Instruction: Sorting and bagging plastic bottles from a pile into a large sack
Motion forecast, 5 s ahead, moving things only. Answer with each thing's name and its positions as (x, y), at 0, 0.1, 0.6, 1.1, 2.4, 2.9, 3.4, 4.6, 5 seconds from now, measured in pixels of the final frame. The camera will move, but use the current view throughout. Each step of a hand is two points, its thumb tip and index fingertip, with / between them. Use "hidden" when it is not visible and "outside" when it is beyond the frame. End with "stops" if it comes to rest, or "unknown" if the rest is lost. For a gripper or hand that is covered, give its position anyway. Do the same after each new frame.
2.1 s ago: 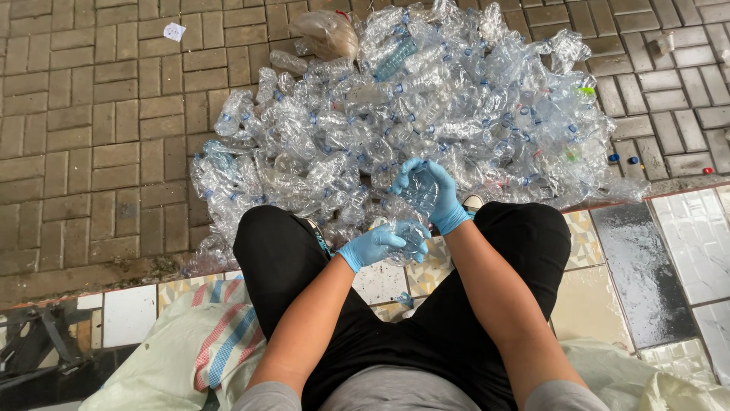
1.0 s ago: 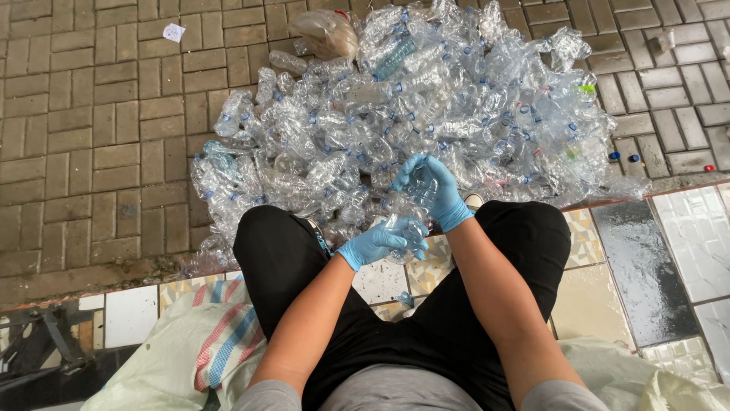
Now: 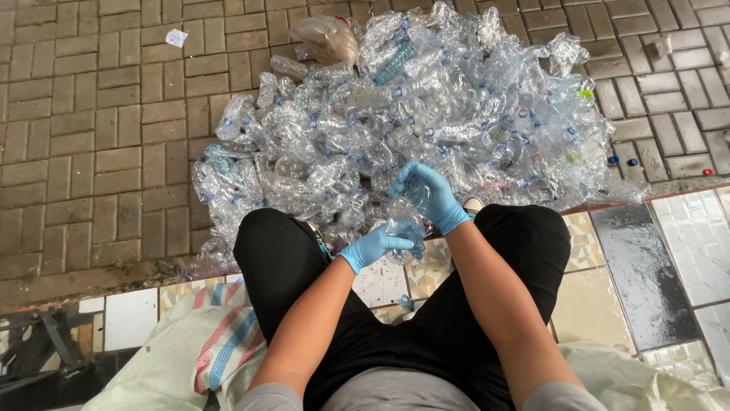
clear plastic bottle with blue neck ring: (408, 213) (407, 214) (403, 213) (393, 208) (399, 215) (399, 198) (425, 224) (396, 209) (406, 219)
left hand: (419, 250)/(422, 222) (419, 249)/(422, 222) (420, 244)/(421, 224) (413, 226)/(392, 211) (422, 248)/(408, 228) (406, 211)/(405, 213) (436, 234)/(435, 239) (404, 223)/(393, 217) (419, 231)/(406, 224)
right hand: (422, 165)/(401, 175) (419, 166)/(400, 176) (403, 169)/(396, 177) (375, 190)/(385, 192) (380, 202)/(385, 199) (393, 179)/(404, 176) (418, 191)/(400, 196) (393, 185)/(400, 191) (404, 178)/(406, 184)

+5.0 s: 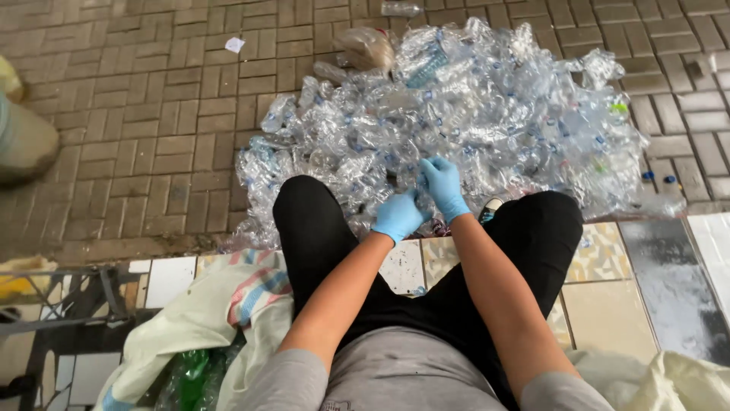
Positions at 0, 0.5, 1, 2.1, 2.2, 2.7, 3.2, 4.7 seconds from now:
clear plastic bottle with blue neck ring: (420, 194) (317, 159) (148, 349) hidden hidden hidden hidden hidden
left hand: (430, 202)/(420, 197) (301, 176)/(293, 152) (129, 354)/(79, 346) (324, 197)/(323, 177) (354, 170)/(355, 154) (405, 141)/(399, 139) (394, 174)/(387, 172) (407, 242)/(452, 243)
right hand: (421, 157)/(423, 163) (354, 133)/(344, 145) (174, 315)/(165, 307) (399, 128)/(394, 125) (423, 138)/(416, 136) (425, 201)/(427, 199) (442, 213)/(453, 195) (452, 178)/(429, 153)

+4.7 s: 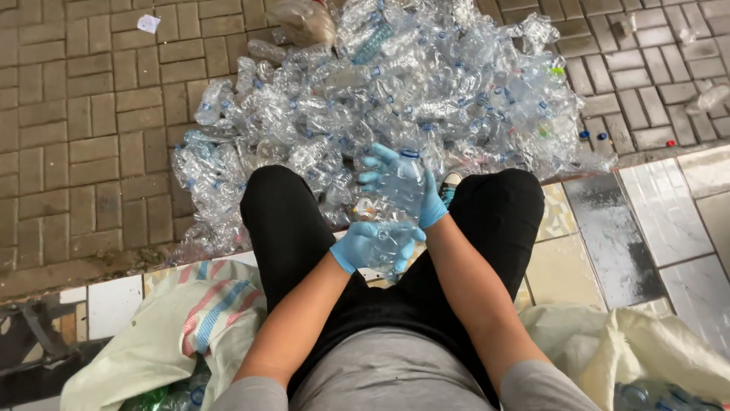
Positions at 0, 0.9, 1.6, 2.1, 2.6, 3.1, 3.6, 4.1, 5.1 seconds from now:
clear plastic bottle with blue neck ring: (399, 208) (383, 200) (373, 213) (390, 250) (390, 213) (381, 201) (379, 206) (388, 237) (381, 247)
left hand: (375, 238)/(420, 234) (404, 226)/(388, 209) (392, 227)/(388, 226) (375, 253)/(400, 256) (410, 240)/(397, 202) (395, 208)/(381, 192) (397, 218)/(395, 218) (382, 240)/(396, 254) (386, 232)/(390, 252)
right hand: (415, 168)/(389, 143) (366, 184)/(376, 175) (373, 181)/(365, 180) (396, 196)/(394, 198) (384, 168)/(385, 185) (383, 163)/(382, 179) (375, 165)/(374, 173) (428, 166)/(383, 183) (372, 190)/(370, 203)

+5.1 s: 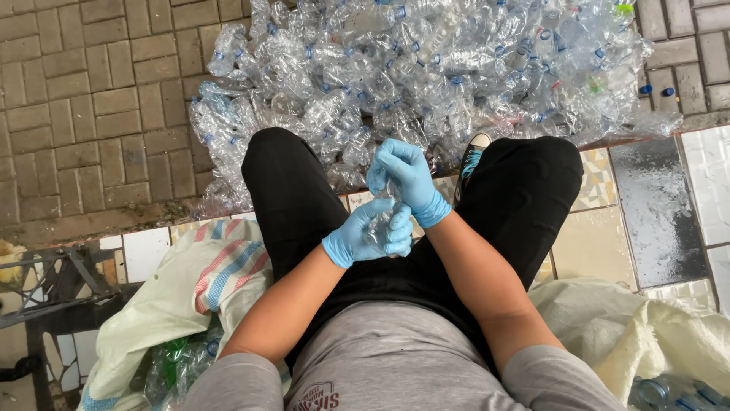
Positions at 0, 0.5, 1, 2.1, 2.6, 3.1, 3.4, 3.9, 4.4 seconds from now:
clear plastic bottle with blue neck ring: (383, 217) (386, 251) (386, 230) (224, 248) outside outside hidden hidden hidden
left hand: (390, 200)/(393, 222) (385, 290)/(402, 267) (405, 254)/(398, 247) (249, 268)/(230, 236) outside outside (134, 390)/(93, 393) (300, 178)/(274, 125) (403, 74)/(388, 37)
right hand: (374, 154)/(373, 168) (378, 206)/(387, 223) (356, 194)/(371, 209) (378, 142)/(369, 139) (381, 152)/(375, 149) (383, 168)/(382, 165) (389, 165)/(392, 161) (381, 196)/(386, 190) (380, 211)/(384, 206)

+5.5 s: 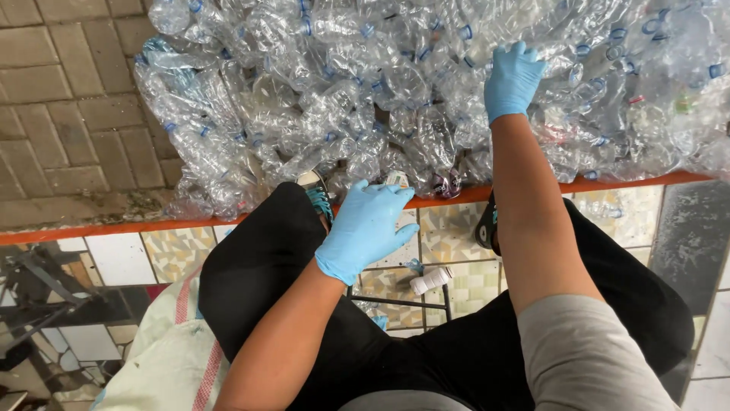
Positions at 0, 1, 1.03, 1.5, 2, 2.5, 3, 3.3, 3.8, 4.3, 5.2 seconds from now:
clear plastic bottle with blue neck ring: (513, 59) (465, 195) (462, 204) (441, 338) (425, 292) (414, 322) (403, 313) (413, 296) (423, 245) (421, 233) (446, 248)
left hand: (416, 225)/(412, 190) (452, 252)/(419, 172) (459, 261)/(419, 177) (460, 349)/(456, 311) (439, 283)/(437, 272) (413, 306)/(419, 284) (414, 289)/(411, 288) (429, 295)/(411, 274) (412, 286)/(408, 279) (405, 281)/(405, 276) (443, 303)/(446, 284)
right hand: (510, 78)/(502, 61) (498, 151)/(514, 151) (494, 167)/(512, 168) (418, 361)/(434, 300) (411, 279)/(422, 254) (407, 293)/(409, 266) (411, 291)/(416, 266) (419, 266)/(429, 241) (410, 306)/(426, 249) (407, 268)/(416, 250) (457, 260)/(448, 255)

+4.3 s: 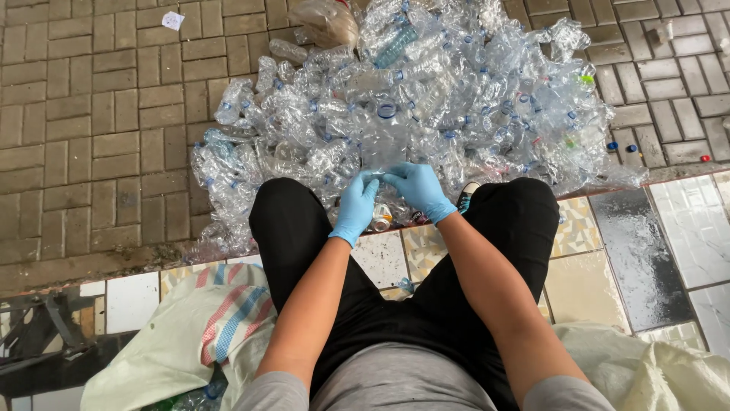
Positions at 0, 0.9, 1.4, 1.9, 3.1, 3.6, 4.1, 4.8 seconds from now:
clear plastic bottle with blue neck ring: (384, 143) (400, 146) (395, 149) (422, 171) (401, 200) (407, 180) (392, 195) (407, 189)
left hand: (379, 178)/(379, 178) (408, 196)/(410, 191) (400, 193)/(401, 195) (410, 215)/(426, 224) (405, 223)/(420, 224) (424, 200)/(413, 198) (403, 208)/(405, 215) (426, 214)/(418, 206)
right hand: (380, 177)/(386, 171) (406, 146)/(402, 150) (400, 149)/(397, 149) (459, 154)/(404, 125) (416, 162)/(388, 146) (392, 158)/(401, 151) (400, 164)/(394, 146) (387, 172)/(397, 166)

